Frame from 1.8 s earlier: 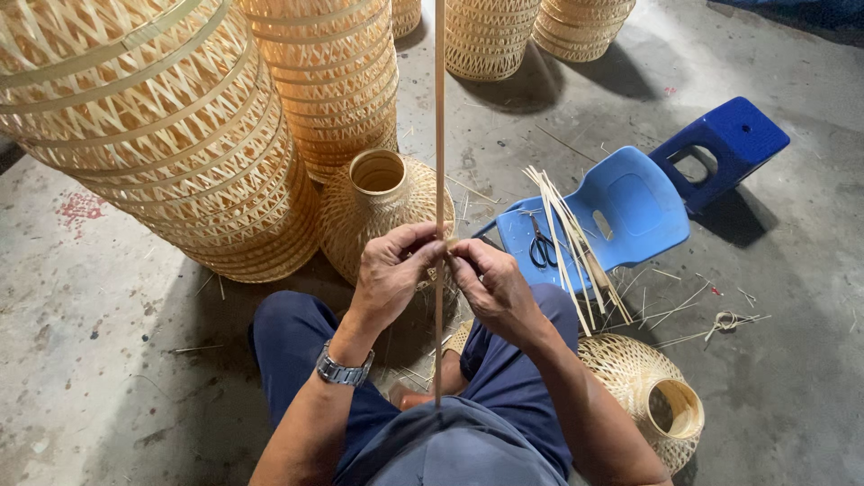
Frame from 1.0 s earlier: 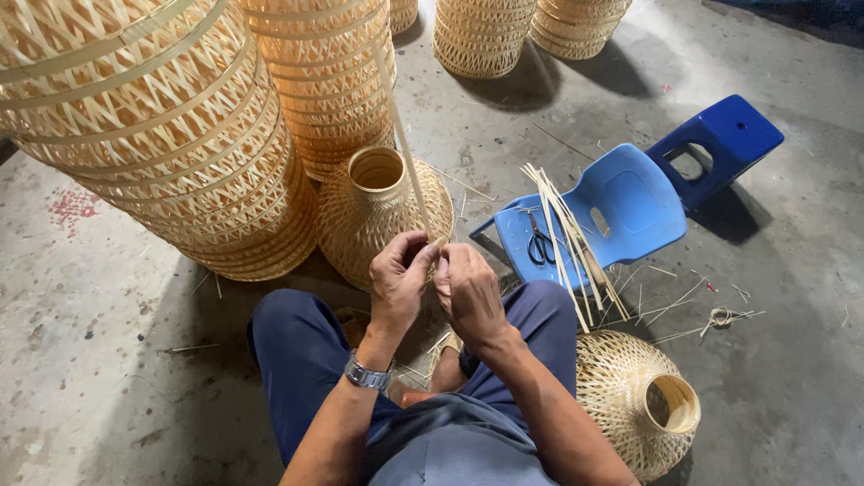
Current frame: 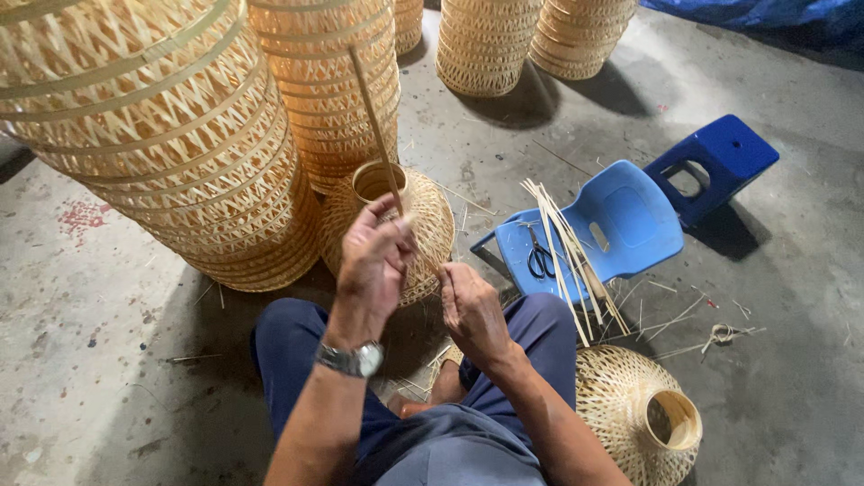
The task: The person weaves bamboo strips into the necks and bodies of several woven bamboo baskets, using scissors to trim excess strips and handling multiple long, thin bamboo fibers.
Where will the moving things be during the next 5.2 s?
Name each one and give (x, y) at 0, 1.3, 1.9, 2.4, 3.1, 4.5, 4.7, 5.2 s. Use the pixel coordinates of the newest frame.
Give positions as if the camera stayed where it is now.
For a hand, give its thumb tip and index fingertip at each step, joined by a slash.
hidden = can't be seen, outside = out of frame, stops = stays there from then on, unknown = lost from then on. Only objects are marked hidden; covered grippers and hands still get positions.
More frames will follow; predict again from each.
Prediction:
long flat bamboo strip: (402, 216) (417, 236) (399, 238) (418, 243) (403, 224) (409, 281) (435, 301) (406, 262)
thin bamboo sliver: hidden hidden hidden hidden hidden (498, 201) (510, 199) (527, 205)
left hand: (408, 220)/(402, 196) (413, 241)/(416, 229) (322, 150)/(325, 130) (213, 102)/(236, 103) (427, 253)/(433, 243) (411, 276)/(421, 274) (431, 292)/(436, 280) (421, 279)/(431, 278)
right hand: (442, 276)/(443, 270) (455, 300)/(452, 293) (458, 317)/(456, 302) (468, 315)/(466, 305) (454, 285)/(444, 284) (459, 265)/(454, 272) (466, 269)/(461, 273) (483, 275)/(480, 276)

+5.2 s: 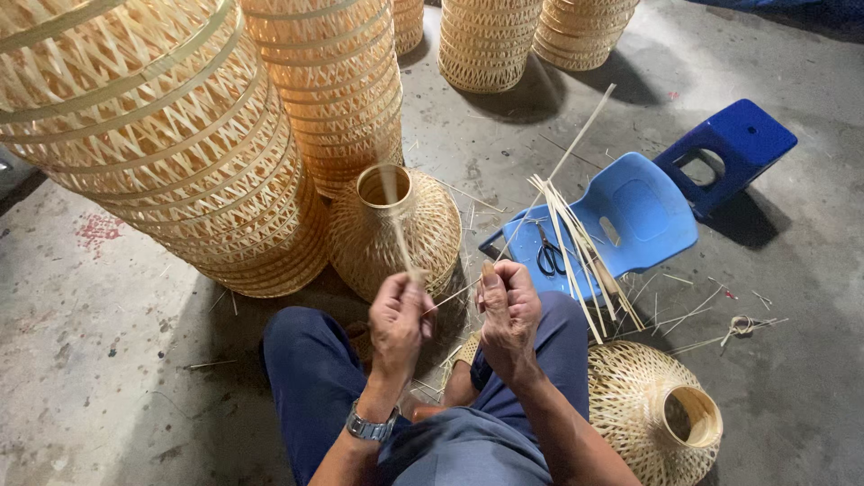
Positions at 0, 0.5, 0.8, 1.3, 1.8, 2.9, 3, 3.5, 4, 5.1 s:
long flat bamboo strip: (409, 267) (309, 196) (274, 193) (326, 199) (345, 187) (570, 204) (576, 232) hidden hidden hidden
thin bamboo sliver: (533, 203) (568, 209) (585, 218) (597, 223) (663, 282) (770, 459) stops
left hand: (424, 284)/(435, 283) (391, 272)/(396, 255) (382, 274)/(395, 261) (394, 263)/(400, 257) (370, 246)/(379, 236) (383, 297)/(378, 288) (376, 297)/(372, 290) (394, 318)/(392, 293) (397, 327)/(393, 302) (403, 321)/(399, 296)
right hand: (487, 278)/(484, 279) (522, 280)/(518, 282) (553, 285)/(547, 287) (598, 292)/(582, 294) outside/(803, 316) (601, 251)/(599, 249) (597, 264)/(595, 262) (569, 291)/(573, 284) (578, 288)/(578, 287) (612, 285)/(613, 288)

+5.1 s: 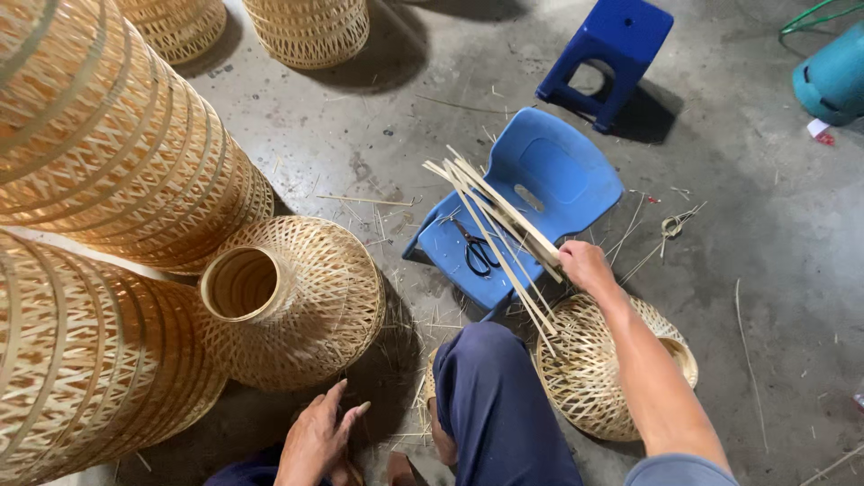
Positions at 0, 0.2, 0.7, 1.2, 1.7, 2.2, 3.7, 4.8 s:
long flat bamboo strip: (510, 209) (513, 212) (388, 231) (301, 341) (325, 346) (332, 334) (251, 347) (219, 358)
left hand: (354, 411)/(338, 380) (349, 408)/(337, 378) (401, 366)/(395, 328) (351, 424)/(360, 401) (357, 443)/(363, 410) (363, 444)/(358, 421) (278, 381)/(276, 366) (309, 405)/(323, 406)
right hand: (559, 253)/(561, 254) (568, 263)/(570, 263) (474, 366)/(471, 366) (402, 436)/(386, 415) (387, 453)/(375, 430) (385, 445)/(382, 430) (383, 414)/(383, 403) (412, 440)/(411, 431)

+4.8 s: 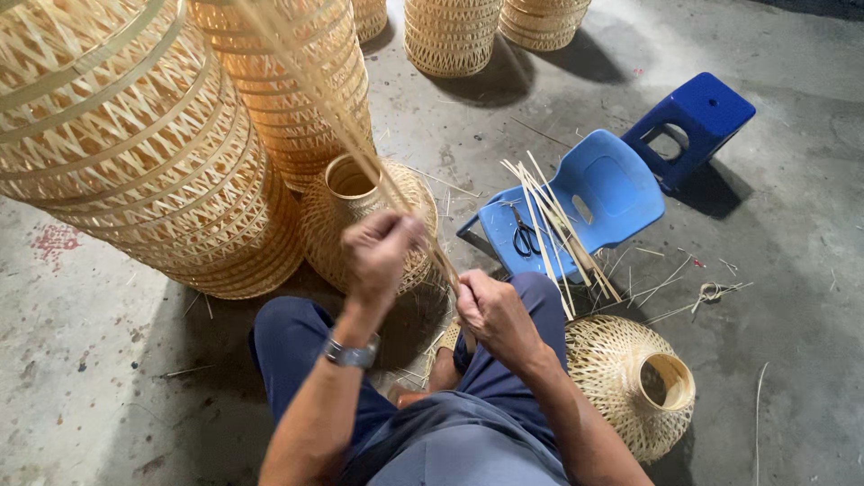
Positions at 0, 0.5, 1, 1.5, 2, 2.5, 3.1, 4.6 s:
long flat bamboo strip: (371, 165) (355, 168) (318, 187) (386, 215) (409, 197) (419, 198) (422, 194) (412, 194)
narrow bamboo strip: hidden (362, 159) (517, 164) hidden hidden hidden hidden hidden
left hand: (413, 215)/(420, 223) (381, 183)/(387, 187) (359, 231)/(368, 219) (405, 249)/(411, 246) (418, 246)/(425, 236) (421, 248)/(428, 239) (424, 251)/(428, 238) (416, 253)/(417, 240)
right hand: (461, 287)/(460, 288) (487, 287)/(477, 278) (552, 258)/(550, 265) (516, 267)/(507, 263) (440, 267)/(436, 265) (437, 265)/(430, 258) (436, 263)/(428, 258) (428, 267)/(426, 262)

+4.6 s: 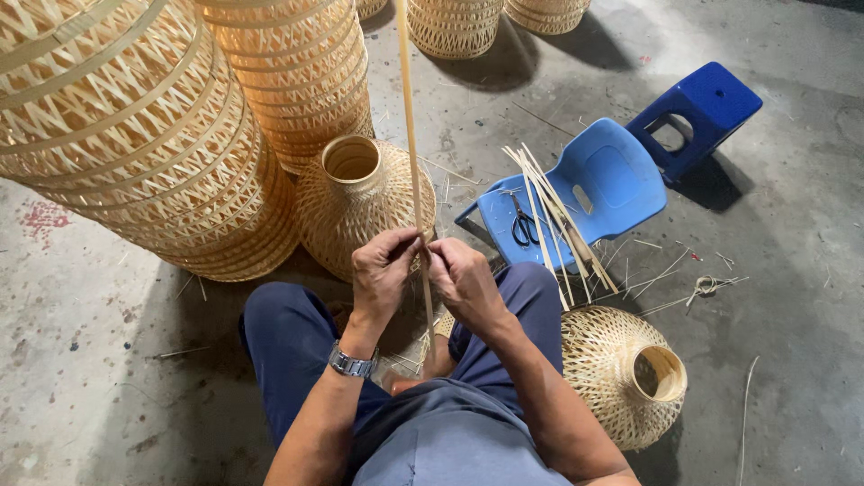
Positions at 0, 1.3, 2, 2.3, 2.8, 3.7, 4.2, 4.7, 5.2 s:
long flat bamboo strip: (414, 182) (415, 188) (389, 186) (380, 191) (377, 208) (401, 189) (309, 160) (389, 144) (563, 217)
left hand: (418, 242)/(419, 229) (419, 247)/(417, 234) (410, 244)/(413, 237) (406, 240)/(403, 230) (353, 174)/(352, 173) (438, 233)/(445, 230) (314, 145)/(328, 149) (423, 193)/(431, 191) (384, 276)/(376, 267)
right hand: (430, 257)/(428, 252) (426, 261)/(428, 258) (429, 260)/(427, 254) (428, 257)/(424, 259) (443, 263)/(440, 264) (455, 266)/(451, 265) (479, 317)/(483, 318) (454, 266)/(446, 262) (594, 235)/(595, 242)

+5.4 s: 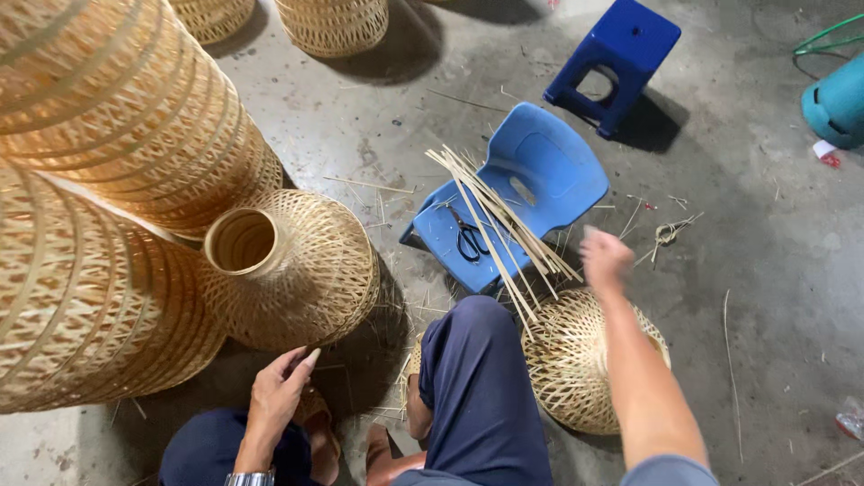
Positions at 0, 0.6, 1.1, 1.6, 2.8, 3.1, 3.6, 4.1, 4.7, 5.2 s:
thin bamboo sliver: (555, 218) (666, 267) stops
wide flat bamboo strip: hidden hidden hidden hidden hidden hidden (502, 204) (562, 216) (214, 249) (297, 314)
left hand: (314, 359)/(309, 352) (347, 362)/(332, 341) (346, 370)/(335, 345) (348, 381)/(338, 351) (356, 380)/(344, 350) (357, 378)/(345, 348) (356, 379)/(343, 354) (352, 377)/(341, 349) (320, 320)/(326, 295) (314, 390)/(316, 367)
right hand: (593, 236)/(591, 231) (512, 275)/(524, 272) (522, 263)/(530, 264) (524, 275)/(538, 260) (520, 258)/(529, 258) (513, 268)/(522, 270) (532, 257)/(537, 262) (615, 243)/(616, 257) (452, 375)/(441, 379) (355, 396)/(345, 382)

